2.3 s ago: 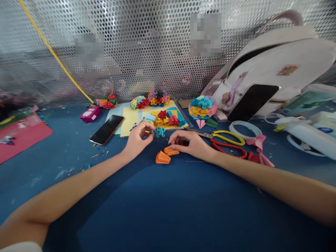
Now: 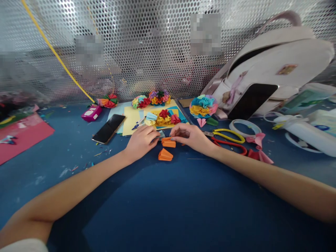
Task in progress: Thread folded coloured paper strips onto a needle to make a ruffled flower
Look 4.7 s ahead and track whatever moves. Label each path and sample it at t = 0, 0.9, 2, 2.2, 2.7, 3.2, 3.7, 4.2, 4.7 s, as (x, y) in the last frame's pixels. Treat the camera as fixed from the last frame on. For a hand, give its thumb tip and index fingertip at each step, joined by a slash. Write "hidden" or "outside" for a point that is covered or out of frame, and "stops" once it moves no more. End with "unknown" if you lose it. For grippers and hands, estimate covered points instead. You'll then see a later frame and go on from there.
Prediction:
light blue folded paper piece: (161, 136) (159, 138) (157, 143) (158, 141) (163, 141) stops
orange folded paper piece: (169, 143) (162, 144) (163, 144) (163, 145) (164, 147) (163, 148) (164, 149) (166, 151) (166, 151)
orange folded paper piece: (165, 155) (165, 155) (165, 155) (165, 155) (165, 155) (165, 155) (166, 160) (166, 161) (165, 164)
left hand: (158, 137)/(159, 137) (158, 138)/(161, 139) (156, 137)/(159, 139) (157, 137)/(160, 138) (161, 143)/(162, 141) (160, 144)/(162, 142) (160, 145)/(161, 145) (161, 145)/(162, 146) (164, 146)/(163, 146)
right hand: (170, 139)/(172, 137) (164, 140)/(163, 140) (167, 140)/(166, 141) (169, 140)/(169, 143) (169, 144)/(168, 145) (168, 142)/(165, 141) stops

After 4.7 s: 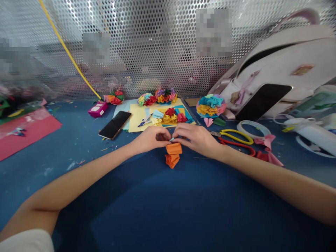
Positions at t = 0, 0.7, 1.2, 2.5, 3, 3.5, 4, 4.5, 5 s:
left hand: (172, 144)/(171, 144) (174, 142)/(172, 142) (170, 137)/(173, 138) (169, 138)/(173, 140) (171, 141)/(174, 141) (172, 141)/(175, 142) (169, 141)/(175, 138) stops

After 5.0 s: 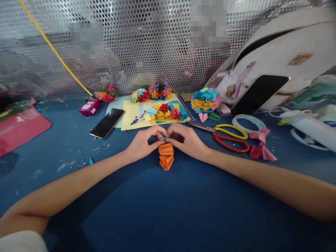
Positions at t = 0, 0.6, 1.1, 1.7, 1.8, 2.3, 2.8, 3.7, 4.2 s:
light blue folded paper piece: (163, 140) (163, 140) (164, 152) (164, 152) (165, 152) (165, 153) (164, 141) (169, 153) (169, 153)

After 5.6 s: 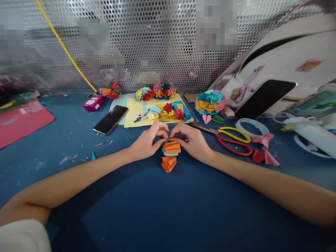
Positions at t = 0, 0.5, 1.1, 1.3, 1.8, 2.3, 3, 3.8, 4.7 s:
light blue folded paper piece: (170, 154) (171, 149) (170, 142) (170, 143) (170, 143) (170, 143) (169, 158) (169, 135) (167, 133)
orange folded paper piece: (172, 148) (173, 143) (169, 149) (168, 151) (169, 151) (170, 150) (167, 150) (165, 143) (164, 141)
thin metal needle: hidden (198, 155) (198, 155) (198, 155) (198, 155) (198, 155) (198, 156) (199, 157) (175, 136)
left hand: (165, 139)/(167, 133) (165, 139)/(168, 137) (166, 140)/(168, 143) (167, 141)/(169, 143) (168, 142)/(170, 144) (167, 141)/(168, 143) (167, 147)/(166, 143) (161, 135)/(167, 136) (162, 133)/(166, 135)
right hand: (172, 138)/(171, 139) (174, 133)/(174, 134) (173, 147)/(173, 140) (172, 149)/(174, 141) (171, 146)/(175, 142) (170, 143)/(172, 142) (169, 140)/(172, 145) (208, 155)/(208, 156) (181, 135)/(179, 137)

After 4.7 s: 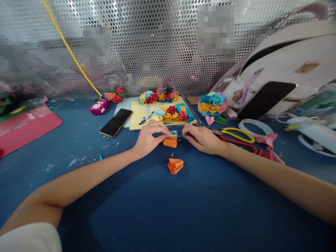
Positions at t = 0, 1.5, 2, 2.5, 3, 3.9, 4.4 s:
orange folded paper piece: (170, 142) (173, 146) (173, 146) (175, 148) (173, 148) (174, 146) (175, 149)
left hand: (168, 134)/(172, 136) (171, 139)/(175, 139) (170, 139)/(174, 138) (172, 140)/(173, 140) (172, 138)/(173, 141) (171, 136)/(173, 140) (174, 140)/(174, 143)

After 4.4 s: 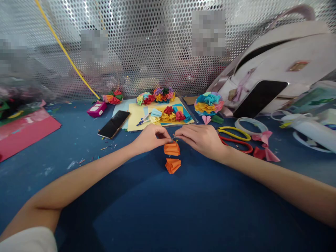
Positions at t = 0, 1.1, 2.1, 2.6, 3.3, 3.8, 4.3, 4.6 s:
orange folded paper piece: (172, 149) (172, 148) (176, 150) (176, 150) (175, 147) (174, 149) (178, 152) (176, 150)
right hand: (179, 135)/(177, 137) (179, 137)/(177, 138) (178, 140)/(178, 142) (183, 139)/(181, 140) (182, 137)/(183, 143) (178, 140)/(180, 142) stops

